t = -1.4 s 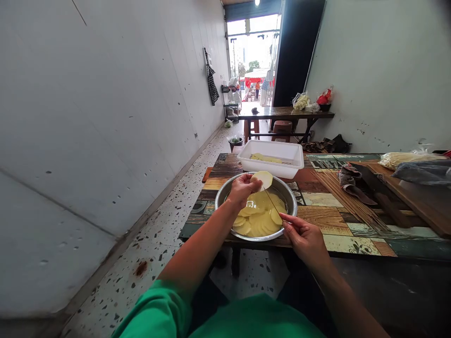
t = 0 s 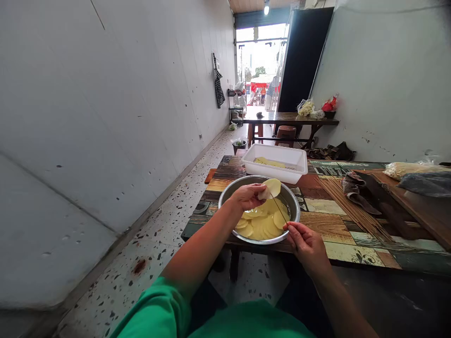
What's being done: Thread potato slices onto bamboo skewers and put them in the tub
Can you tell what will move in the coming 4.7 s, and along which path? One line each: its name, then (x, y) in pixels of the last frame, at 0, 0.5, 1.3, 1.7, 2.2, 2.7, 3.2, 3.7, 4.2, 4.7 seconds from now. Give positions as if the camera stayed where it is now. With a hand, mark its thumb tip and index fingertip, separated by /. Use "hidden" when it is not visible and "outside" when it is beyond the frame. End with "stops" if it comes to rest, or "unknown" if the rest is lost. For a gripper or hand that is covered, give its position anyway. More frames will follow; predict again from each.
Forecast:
bamboo skewer: (279, 209) (281, 205) (283, 205) (277, 202) (284, 197) (290, 192) (281, 207) (285, 202) (285, 205) (281, 209)
pale round potato slice: (271, 189) (276, 192) (279, 192) (273, 190) (284, 194) (294, 198) (284, 211) (288, 208) (288, 210) (284, 214)
left hand: (268, 187)/(264, 185) (277, 189)/(267, 188) (279, 188)/(269, 189) (276, 186)/(266, 188) (266, 202)/(266, 190) (260, 214)/(270, 203) (256, 188)/(257, 182) (248, 206)/(253, 196) (257, 199)/(254, 198) (258, 179)/(255, 180)

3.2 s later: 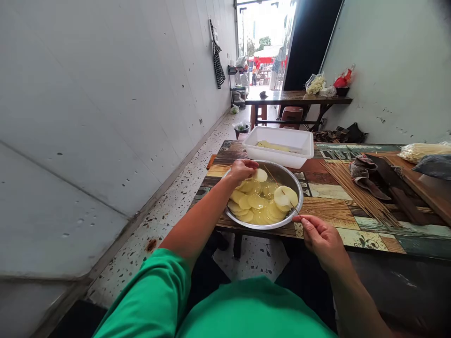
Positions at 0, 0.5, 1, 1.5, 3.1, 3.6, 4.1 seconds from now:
left hand: (257, 173)/(259, 167) (249, 191)/(254, 182) (259, 184)/(255, 184) (259, 164)/(256, 165) (255, 161)/(254, 161) (260, 164)/(259, 163) (259, 160)/(254, 161)

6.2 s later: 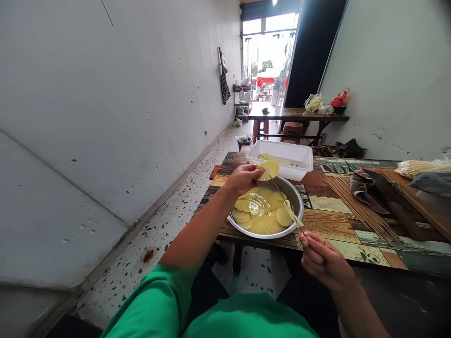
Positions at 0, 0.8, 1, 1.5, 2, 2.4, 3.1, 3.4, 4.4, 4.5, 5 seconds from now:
bamboo skewer: (286, 204) (286, 202) (288, 201) (290, 206) (287, 197) (283, 196) (284, 196) (285, 196) (316, 184) (322, 185) (306, 191)
pale round potato slice: (293, 215) (294, 212) (295, 208) (294, 214) (291, 207) (290, 207) (292, 206) (290, 206) (321, 196) (325, 196) (310, 200)
yellow potato slice: (268, 171) (269, 174) (271, 174) (272, 177) (279, 181) (278, 183) (279, 185) (279, 185) (311, 172) (315, 171) (300, 179)
left hand: (267, 169)/(263, 169) (269, 173)/(265, 173) (272, 173)/(267, 172) (268, 175)/(266, 182) (275, 180)/(272, 184) (276, 176)/(272, 183) (275, 181)/(266, 193) (275, 181)/(266, 193) (271, 177)/(271, 184) (268, 197)/(269, 190) (279, 194)/(278, 191)
right hand: (306, 235)/(300, 244) (304, 237)/(301, 231) (306, 234)/(300, 230) (312, 239)/(302, 241) (307, 229)/(300, 234) (302, 229)/(294, 229) (301, 228)/(296, 229) (304, 228)/(296, 233) (326, 222)/(319, 224) (333, 221)/(325, 223) (315, 221)/(309, 223)

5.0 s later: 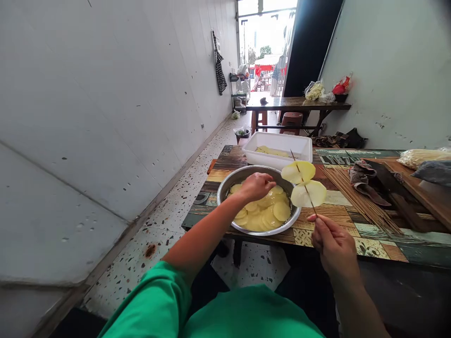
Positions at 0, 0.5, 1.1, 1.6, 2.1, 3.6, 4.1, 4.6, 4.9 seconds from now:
bamboo skewer: (304, 185) (282, 183) (277, 189) (277, 192) (278, 193) hidden (284, 205) stops
pale round potato slice: (309, 194) (286, 189) (286, 203) (285, 210) (290, 210) hidden (296, 221) stops
yellow potato slice: (298, 172) (275, 168) (267, 171) (273, 175) (272, 176) hidden (278, 199) stops
left hand: (277, 188)/(276, 185) (286, 181)/(283, 187) (267, 159)/(265, 166) (277, 166)/(273, 173) (278, 168)/(272, 178) (264, 206)/(271, 193) (262, 171)/(255, 170) stops
right hand: (314, 217)/(308, 218) (295, 220)/(285, 217) (294, 218)/(287, 222) (295, 225)/(290, 233) (298, 227)/(292, 232) unknown

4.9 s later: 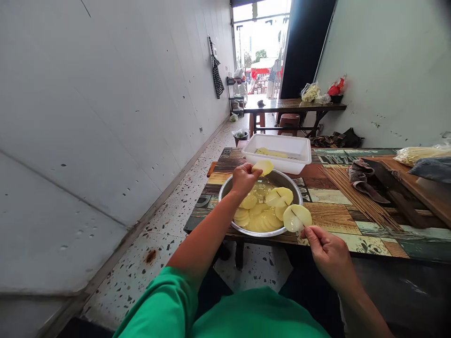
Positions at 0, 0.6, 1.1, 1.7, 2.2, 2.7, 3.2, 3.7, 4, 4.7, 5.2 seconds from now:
bamboo skewer: (287, 204) (284, 203) (280, 201) (284, 197) (287, 198) (280, 205) (291, 208) (293, 209) (285, 185) (293, 224) (299, 245)
pale round potato slice: (297, 218) (295, 217) (289, 213) (297, 212) (299, 214) (286, 226) (301, 237) (304, 238) (302, 241) (296, 247) (307, 262)
yellow potato slice: (279, 197) (279, 195) (275, 192) (278, 191) (281, 194) (276, 202) (285, 210) (286, 212) (283, 211) (284, 217) (292, 218)
yellow potato slice: (264, 168) (262, 165) (263, 166) (261, 163) (263, 165) (271, 162) (278, 162) (278, 161) (279, 162) (282, 169) (280, 171)
left hand: (263, 171)/(256, 174) (262, 169)/(258, 171) (262, 169)/(258, 172) (259, 163)/(253, 166) (260, 165)/(254, 166) (269, 160)/(262, 160) (275, 159)/(267, 161) (274, 159)/(267, 163) (277, 162)/(265, 164) (283, 168)/(268, 170) (280, 172)/(269, 175)
right hand: (305, 230)/(302, 241) (299, 232)/(297, 242) (295, 230)/(291, 237) (302, 225)/(297, 230) (305, 224)/(300, 228) (315, 211)/(317, 203) (277, 187)/(271, 182) (279, 187)/(273, 186) (284, 187)/(277, 186) (278, 190)/(275, 195) (277, 188)/(273, 192)

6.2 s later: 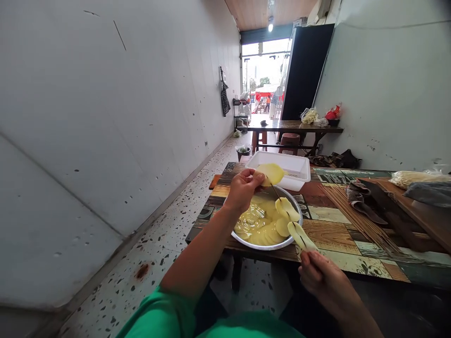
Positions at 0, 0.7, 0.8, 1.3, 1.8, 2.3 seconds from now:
bamboo skewer: (288, 216) (289, 223) (290, 225) (291, 222) (292, 216) (285, 220)
pale round potato slice: (301, 238) (299, 246) (300, 247) (300, 242) (303, 233) (296, 235)
yellow potato slice: (286, 209) (288, 216) (287, 215) (289, 213) (283, 206) (277, 210)
yellow potato slice: (270, 175) (277, 179) (276, 181) (279, 181) (278, 183) (270, 187)
left hand: (269, 175)/(259, 176) (277, 179)/(268, 181) (277, 180)/(267, 182) (273, 184)/(269, 189) (276, 179)/(273, 186) (281, 188)/(274, 184)
right hand: (309, 249)/(303, 265) (307, 261)/(304, 280) (303, 265)/(299, 279) (304, 259)/(299, 271) (310, 249)/(307, 247) (299, 249)/(291, 251)

